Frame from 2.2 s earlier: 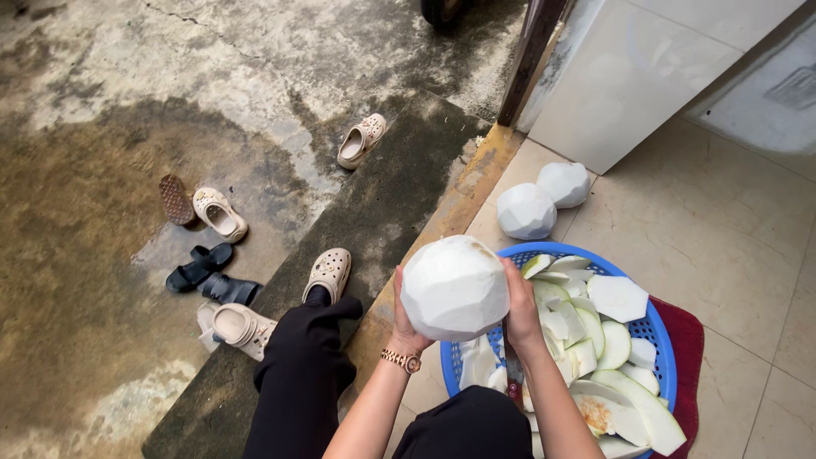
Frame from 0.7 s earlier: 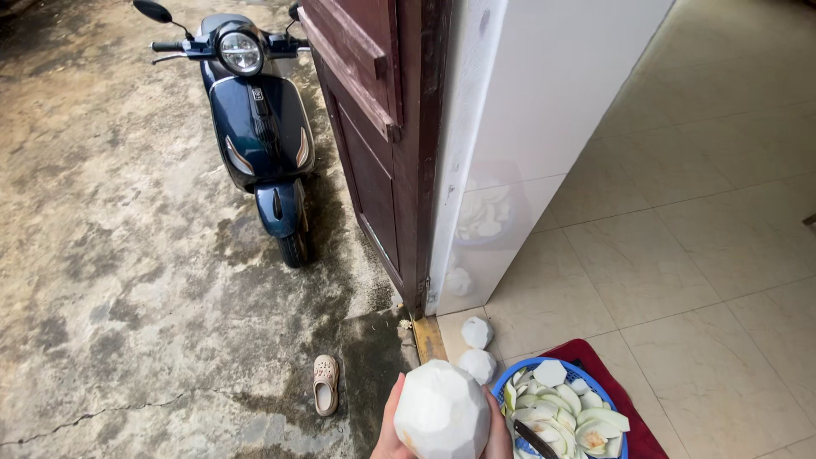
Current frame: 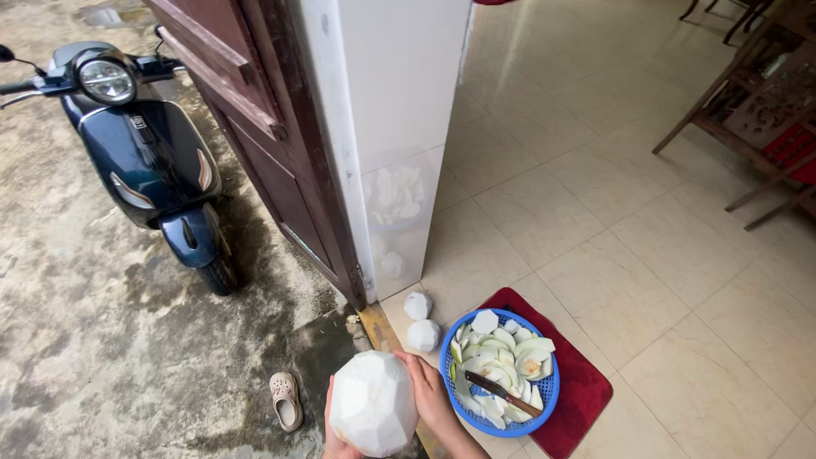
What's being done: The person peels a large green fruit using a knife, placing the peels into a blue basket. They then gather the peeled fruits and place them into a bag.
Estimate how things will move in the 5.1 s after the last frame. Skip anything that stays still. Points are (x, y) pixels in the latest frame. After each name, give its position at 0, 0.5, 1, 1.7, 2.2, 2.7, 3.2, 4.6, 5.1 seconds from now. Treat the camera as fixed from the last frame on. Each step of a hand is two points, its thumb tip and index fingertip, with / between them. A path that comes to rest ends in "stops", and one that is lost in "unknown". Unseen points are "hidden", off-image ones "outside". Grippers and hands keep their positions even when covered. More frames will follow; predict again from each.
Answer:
large peeled pomelo with brown patch: (372, 403) (365, 378) (292, 380) (263, 304) (258, 324) (264, 331) (286, 329) (309, 337) (289, 345)
medium peeled white pomelo: (423, 335) (423, 335) (423, 335) (393, 301) (368, 340) (239, 415) (249, 401) (277, 405) (261, 414)
small peeled white pomelo: (417, 305) (417, 305) (417, 305) (417, 305) (417, 305) (417, 305) (417, 305) (384, 286) (356, 375)
left hand: (331, 376)/(366, 363) (314, 372)/(349, 361) (257, 363)/(287, 355) (216, 312)/(250, 289) (198, 342)/(245, 310) (217, 351)/(259, 325) (235, 345)/(275, 331) (270, 341)/(298, 333) (249, 350)/(279, 339)
right hand: (412, 351)/(394, 350) (404, 323)/(389, 328) (386, 328)/(384, 334) (387, 293)/(395, 293) (363, 370)/(358, 329) (213, 458)/(249, 403) (218, 439)/(253, 391) (363, 278)/(400, 273) (358, 369)/(343, 342)

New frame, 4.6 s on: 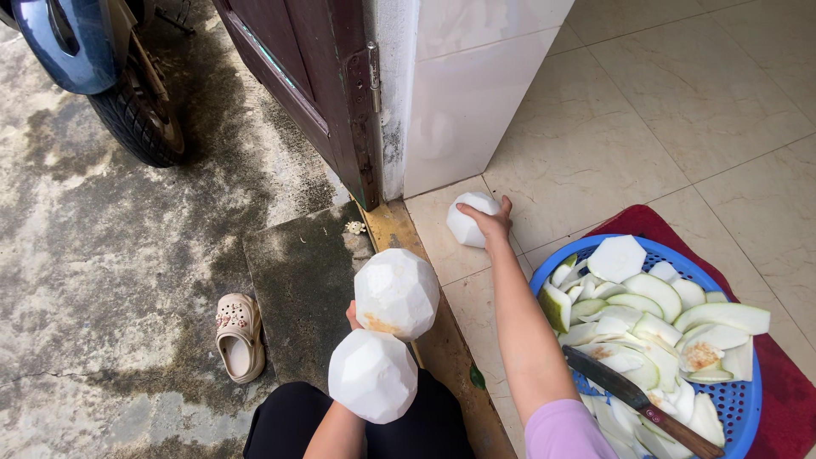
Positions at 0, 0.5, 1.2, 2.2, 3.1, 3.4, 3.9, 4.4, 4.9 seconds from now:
large peeled pomelo with brown patch: (396, 293) (380, 308) (345, 312) (122, 357) hidden hidden hidden hidden hidden
medium peeled white pomelo: (372, 375) (360, 392) (331, 401) (192, 423) hidden hidden hidden hidden hidden
small peeled white pomelo: (473, 219) (466, 334) (403, 385) (238, 341) outside outside outside hidden hidden
left hand: (352, 304)/(381, 289) (332, 319)/(364, 300) (295, 331)/(333, 304) (77, 417)/(109, 360) unknown
right hand: (462, 211)/(507, 200) (504, 339)/(463, 300) (441, 370)/(406, 354) (224, 306)/(215, 331) outside outside outside unknown

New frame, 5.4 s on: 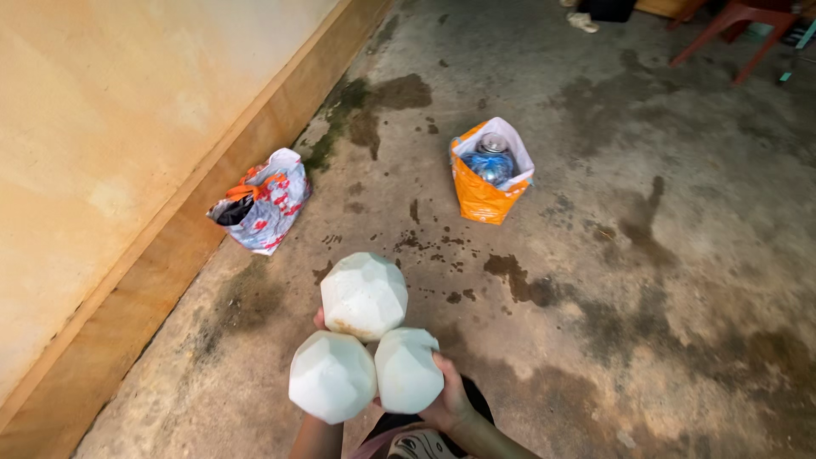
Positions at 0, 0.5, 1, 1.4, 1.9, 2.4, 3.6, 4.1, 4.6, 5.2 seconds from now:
large peeled pomelo with brown patch: hidden hidden hidden hidden (293, 195) (313, 201) (314, 171) stops
medium peeled white pomelo: hidden hidden hidden hidden (311, 233) (317, 237) (268, 189) (268, 189) (268, 195) (272, 196)
small peeled white pomelo: (408, 370) (365, 165) (320, 122) (296, 126) (314, 158) (325, 172) (319, 177) (291, 183) (299, 185) (299, 185)
printed tote bag with orange handles: (261, 203) (261, 203) (261, 203) (261, 203) (261, 203) (261, 203) (292, 204) (291, 185) (293, 181) (295, 187)
black and grey cloth: (233, 212) (233, 212) (233, 212) (233, 212) (233, 212) (233, 212) (233, 212) (233, 212) (233, 212) (265, 221)
right hand: (439, 352)/(401, 345) (382, 166)/(360, 187) (333, 125)/(322, 152) (310, 130)/(302, 152) (324, 158)/(316, 174) (333, 172)/(326, 187) (325, 175)/(320, 187) (306, 204)/(285, 196) (272, 201)/(266, 189) (269, 204)/(264, 191)

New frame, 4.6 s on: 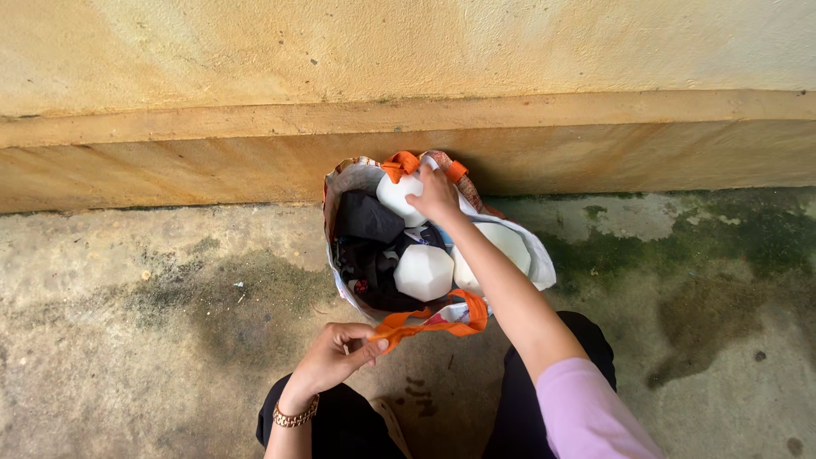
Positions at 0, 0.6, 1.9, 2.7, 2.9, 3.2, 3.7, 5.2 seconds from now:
large peeled pomelo with brown patch: (495, 258) (495, 258) (492, 237) (506, 241) stops
medium peeled white pomelo: (403, 196) (412, 198) (433, 210) stops
small peeled white pomelo: (423, 272) (423, 272) (423, 272) (423, 272) (437, 293) (428, 291) (439, 291) (449, 235)
black and grey cloth: (367, 236) (359, 219) (388, 241) (388, 241) (388, 241) (388, 241) (388, 241) (371, 261)
left hand: (385, 348)/(385, 357) (392, 223)/(384, 205) (433, 345)/(428, 331) (433, 354)/(431, 351) (432, 355)/(430, 352) (440, 360)/(439, 358) (445, 362)/(426, 342) (342, 262)/(332, 235)
right hand: (408, 201)/(424, 175) (401, 199)/(426, 169) (485, 263)/(489, 210) (450, 281)/(456, 270) (428, 312)/(449, 299) (412, 312)/(447, 278) (426, 298)/(443, 280) (482, 234)/(461, 225)

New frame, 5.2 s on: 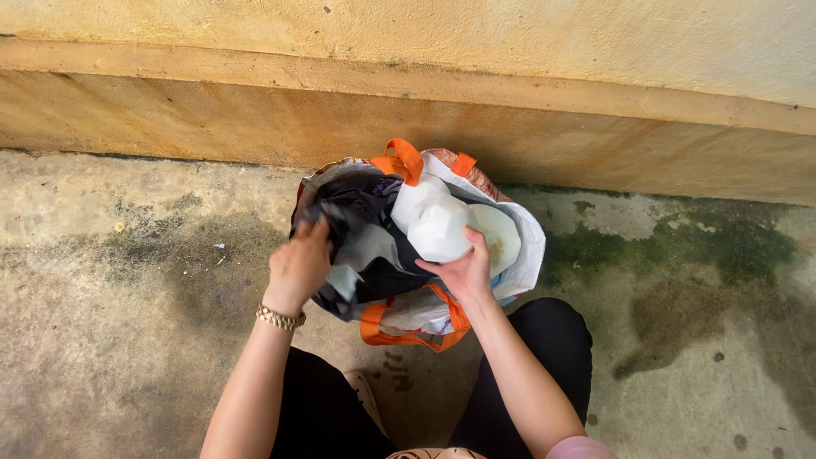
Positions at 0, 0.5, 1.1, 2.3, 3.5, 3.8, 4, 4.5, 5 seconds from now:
medium peeled white pomelo: (416, 200) (416, 200) (416, 200) (416, 200) (416, 200) (416, 200) (416, 200) (413, 209) (414, 222)
small peeled white pomelo: (441, 229) (451, 212) (453, 218) (451, 220) (399, 240) (369, 251) (372, 254) (362, 263) (362, 263)
black and grey cloth: (357, 249) (350, 244) (355, 239) (334, 311) stops
floral fabric bag: hidden hidden hidden (300, 196) (365, 287) (353, 274) (345, 257) (344, 267) (340, 273)
left hand: (327, 247)/(319, 218) (355, 255)/(357, 254) (349, 238)/(346, 225) (92, 83)/outside (395, 220)/(377, 223) (376, 212)/(376, 146) (324, 210)/(310, 158) (325, 215)/(318, 174) (327, 217)/(322, 177)
right hand: (472, 232)/(451, 221) (480, 218)/(457, 202) (479, 221)/(456, 204) (476, 222)/(451, 205) (421, 239)/(393, 211) (372, 242)/(378, 222) (365, 236)/(379, 217) (387, 207)/(429, 168) (399, 242)/(423, 179)

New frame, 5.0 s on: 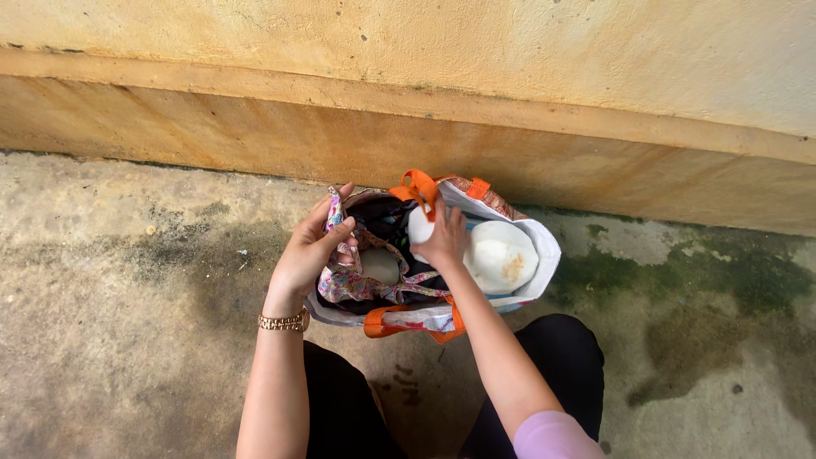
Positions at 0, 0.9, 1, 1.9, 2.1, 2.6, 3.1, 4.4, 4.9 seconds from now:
large peeled pomelo with brown patch: (500, 256) (500, 256) (500, 256) (490, 260) (498, 257) (482, 257) (485, 264) (436, 250) (394, 325)
medium peeled white pomelo: (430, 229) (351, 253) (341, 256) (405, 241) (452, 227) (530, 244) hidden hidden hidden
floral fabric bag: (360, 272) (353, 270) (336, 269) (388, 267) (422, 242) (395, 264) (365, 275) (376, 286) (384, 266)
left hand: (351, 218)/(348, 182) (369, 238)/(377, 209) (338, 224)/(340, 195) (408, 196)/(414, 167) (419, 168)/(433, 109) (346, 218)/(348, 167) (458, 256)/(457, 253) (344, 257)/(332, 255) (382, 301)/(417, 252)
right hand: (413, 251)/(438, 191) (365, 220)/(348, 237) (352, 235)/(349, 243) (491, 255)/(509, 239) (491, 249)/(514, 231) (494, 240)/(491, 249) (512, 244)/(494, 247) (471, 259)/(447, 237) (441, 304)/(394, 286)

